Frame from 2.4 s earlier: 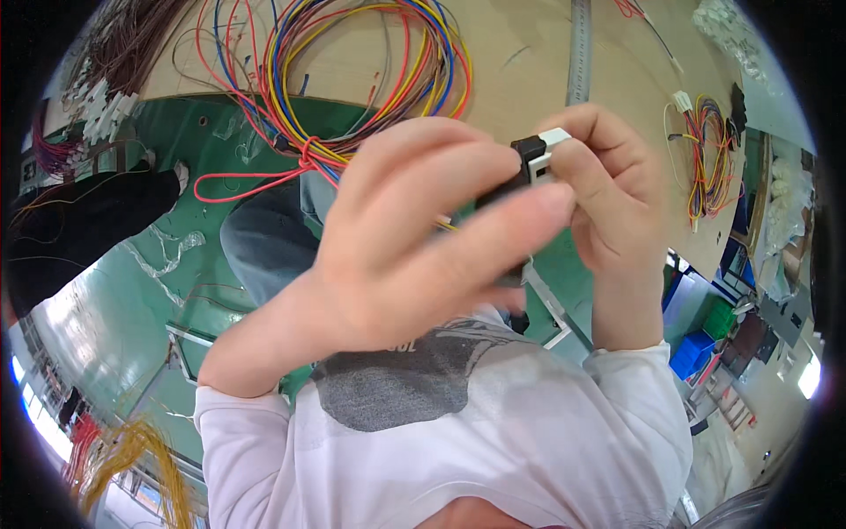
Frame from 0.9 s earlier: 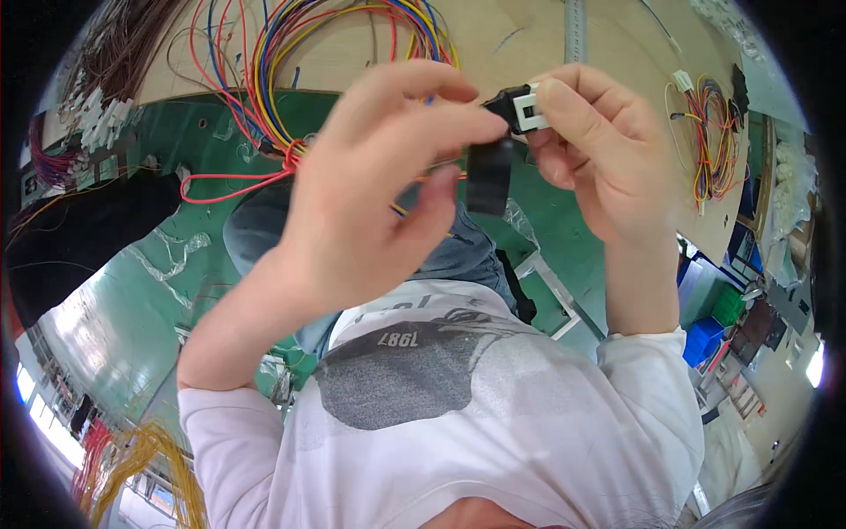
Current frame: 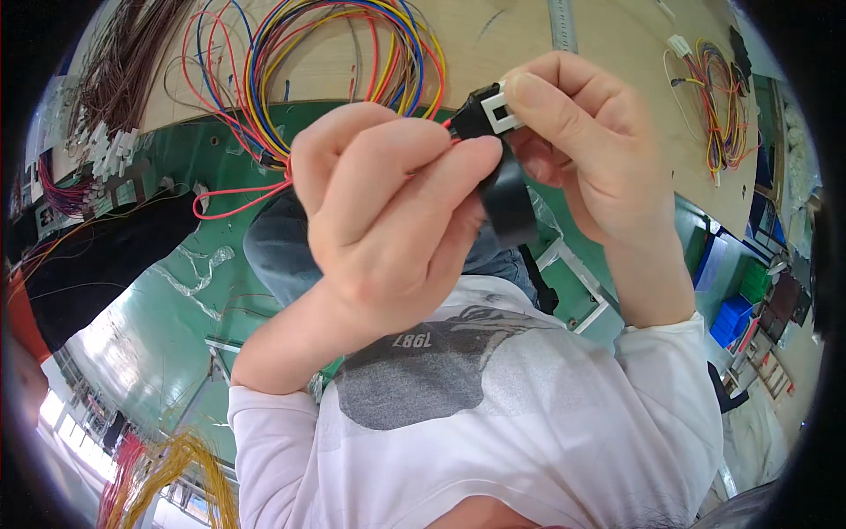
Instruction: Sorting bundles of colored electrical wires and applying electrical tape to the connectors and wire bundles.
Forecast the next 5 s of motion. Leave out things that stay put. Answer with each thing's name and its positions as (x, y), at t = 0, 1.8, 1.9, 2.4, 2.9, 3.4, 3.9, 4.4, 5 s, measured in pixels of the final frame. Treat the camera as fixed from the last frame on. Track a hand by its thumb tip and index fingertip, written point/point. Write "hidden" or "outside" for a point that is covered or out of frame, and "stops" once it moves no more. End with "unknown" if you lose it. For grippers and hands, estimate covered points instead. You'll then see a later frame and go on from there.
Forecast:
black electrical tape roll: (508, 201) (503, 181) (503, 182) outside outside (536, 30) outside (496, 56) (459, 119)
coiled multicolored wire harness: (330, 82) (301, 92) (296, 85) (241, 3) (258, 5) (277, 13) (284, 30) (294, 44) (276, 61)
left hand: (441, 180)/(479, 142) (487, 84)/(479, 103) (522, 117)/(485, 115) outside outside (516, 28)/(483, 17) (528, 12)/outside (538, 91)/outside (541, 159)/(489, 25)
right hand: (517, 81)/(503, 92) (517, 50)/(525, 80) (524, 51)/(532, 74) unknown

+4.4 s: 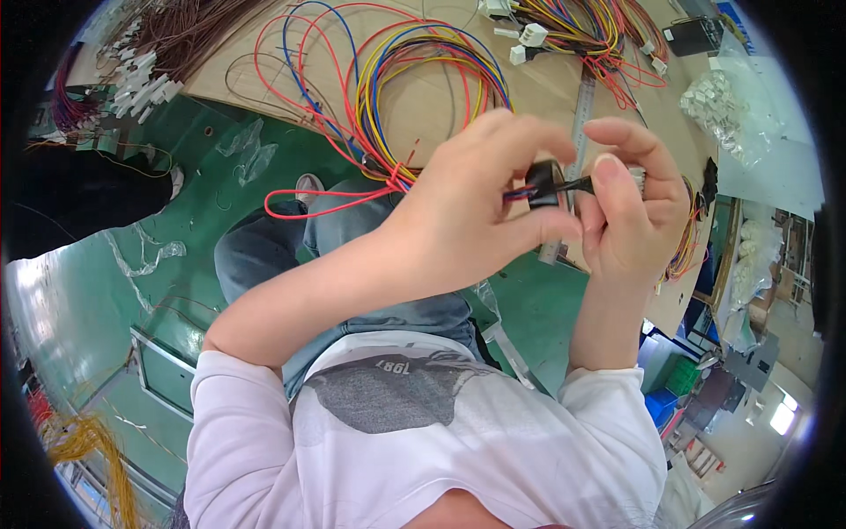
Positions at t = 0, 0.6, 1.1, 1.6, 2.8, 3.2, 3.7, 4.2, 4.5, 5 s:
black electrical tape roll: (545, 185) (532, 233) (534, 146) (530, 84) (488, 164) (435, 72) (492, 112) (488, 162) (452, 87) (478, 130)
coiled multicolored wire harness: (403, 103) (389, 111) (392, 77) (393, 76) (395, 83) (385, 81) (399, 82) (407, 82) (404, 83) (434, 79)
left hand: (562, 218)/(562, 144) (576, 273)/(569, 180) (562, 164)/(557, 141) (550, 131)/(546, 114) (508, 186)/(518, 128) (492, 116)/(496, 82) (514, 147)/(498, 76) (506, 202)/(505, 110) (496, 113)/(492, 82) (496, 161)/(492, 104)
right hand: (598, 159)/(592, 132) (630, 153)/(619, 133) (627, 176)/(619, 136) (561, 139)/(571, 129) (595, 146)/(585, 141) (641, 134)/(632, 138) (628, 111)/(620, 118) (655, 100)/(634, 105) (659, 102)/(639, 105) (645, 84)/(629, 86)

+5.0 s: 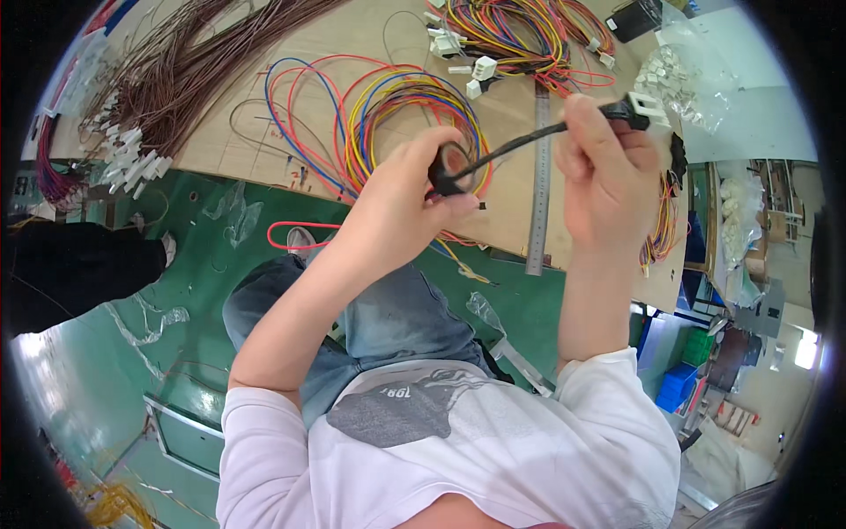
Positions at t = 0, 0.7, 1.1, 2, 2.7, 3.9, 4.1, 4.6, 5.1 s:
black electrical tape roll: (449, 169) (458, 213) (446, 207) (455, 95) (467, 129) (432, 136) (446, 146) (418, 120) (352, 163)
coiled multicolored wire harness: (403, 132) (417, 128) (425, 127) (423, 137) (406, 122) (445, 135) (452, 132) (423, 127) (428, 138)
left hand: (470, 194)/(458, 143) (452, 168)/(455, 173) (430, 163)/(440, 175) (407, 157)/(431, 152) (413, 140)/(428, 113) (445, 131)/(438, 129) (450, 139)/(440, 124) (473, 165)/(432, 107) (402, 168)/(401, 115)
right hand: (587, 97)/(573, 103) (512, 103)/(510, 86) (445, 201)/(445, 178) (470, 76)/(464, 106) (486, 111)/(467, 105) (508, 66)/(490, 76) (502, 62)/(505, 97) (467, 123)/(471, 123) (459, 99)/(467, 121)

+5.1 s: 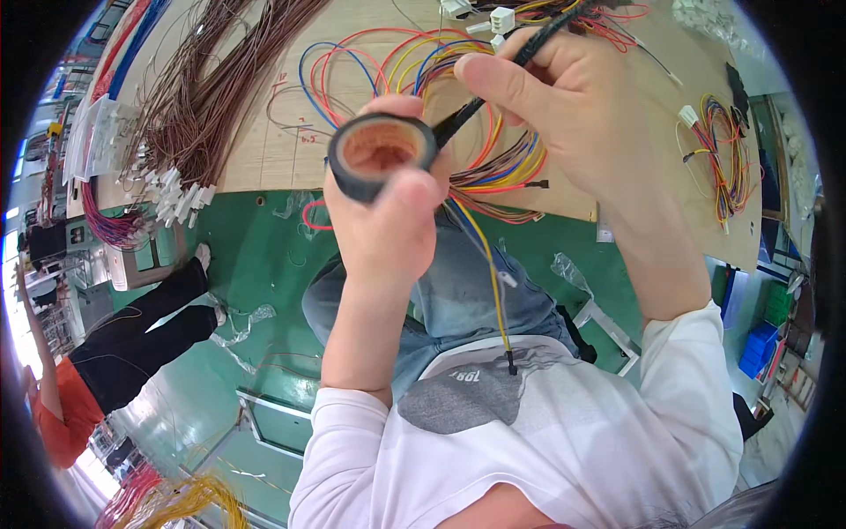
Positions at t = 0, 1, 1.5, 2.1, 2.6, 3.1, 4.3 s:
black electrical tape roll: (382, 156) (384, 116) (497, 157) hidden hidden (637, 117) (637, 117)
coiled multicolored wire harness: (443, 119) (428, 125) (416, 122) (438, 110) (426, 119) (414, 126) (416, 119)
left hand: (411, 164)/(410, 99) (388, 125)/(413, 94) (476, 139)/(457, 135) (457, 132)/(445, 128) (445, 121)/(440, 116) (372, 195)/(408, 146) (403, 211)/(402, 160)
right hand: (463, 67)/(486, 87) (502, 34)/(512, 64) (462, 91)/(465, 96) (481, 162)/(469, 136) (625, 104)/(624, 93) (617, 158)/(621, 122) (576, 134)/(569, 115)

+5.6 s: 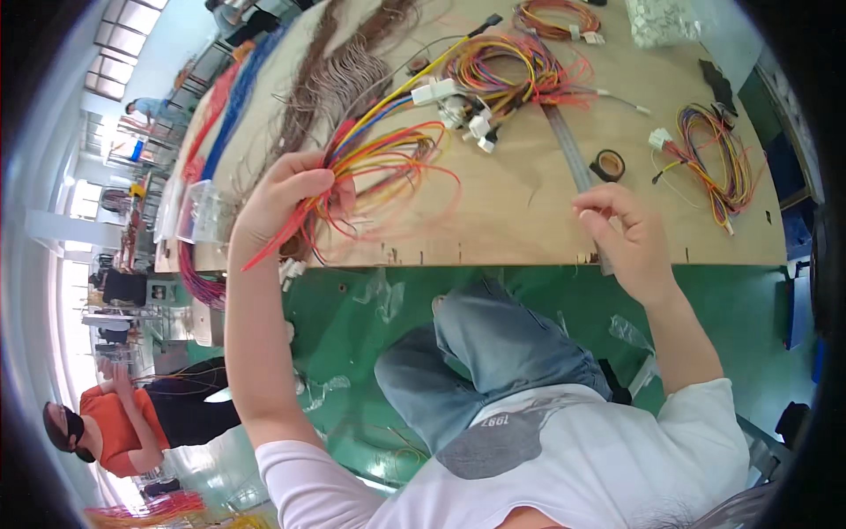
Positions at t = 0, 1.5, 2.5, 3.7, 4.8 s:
coiled multicolored wire harness: (370, 165) (433, 205) (420, 238) (425, 245) (416, 252)
left hand: (332, 174)/(349, 181) (457, 242)/(440, 225) (412, 335)/(421, 312) (344, 330)/(398, 290) (378, 334)/(403, 292)
right hand: (589, 217)/(581, 204) (541, 190)/(552, 190) (445, 324)/(445, 314) (457, 301)/(460, 298) (457, 299)/(461, 295)

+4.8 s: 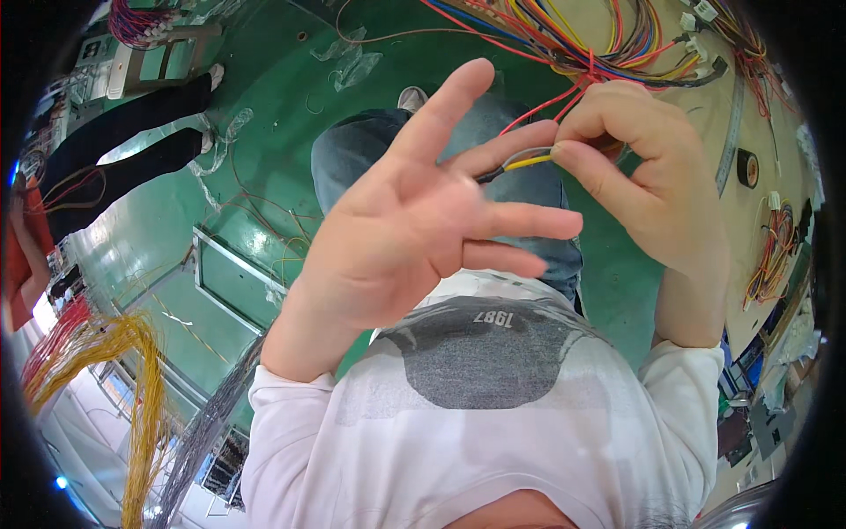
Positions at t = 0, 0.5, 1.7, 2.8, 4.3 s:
black electrical tape roll: (748, 168) (748, 168) (745, 168) (544, 197) (628, 266)
coiled multicolored wire harness: (588, 42) (592, 37) (557, 7) (577, 42) (557, 27)
left hand: (439, 138)/(483, 74) (455, 165)/(467, 101) (454, 157)/(461, 156) (506, 193)/(511, 185) (598, 248)/(632, 234)
right hand: (574, 152)/(583, 153) (564, 174)/(567, 151) (744, 187)/(757, 169) (544, 225)/(539, 181) (624, 290)/(651, 249)

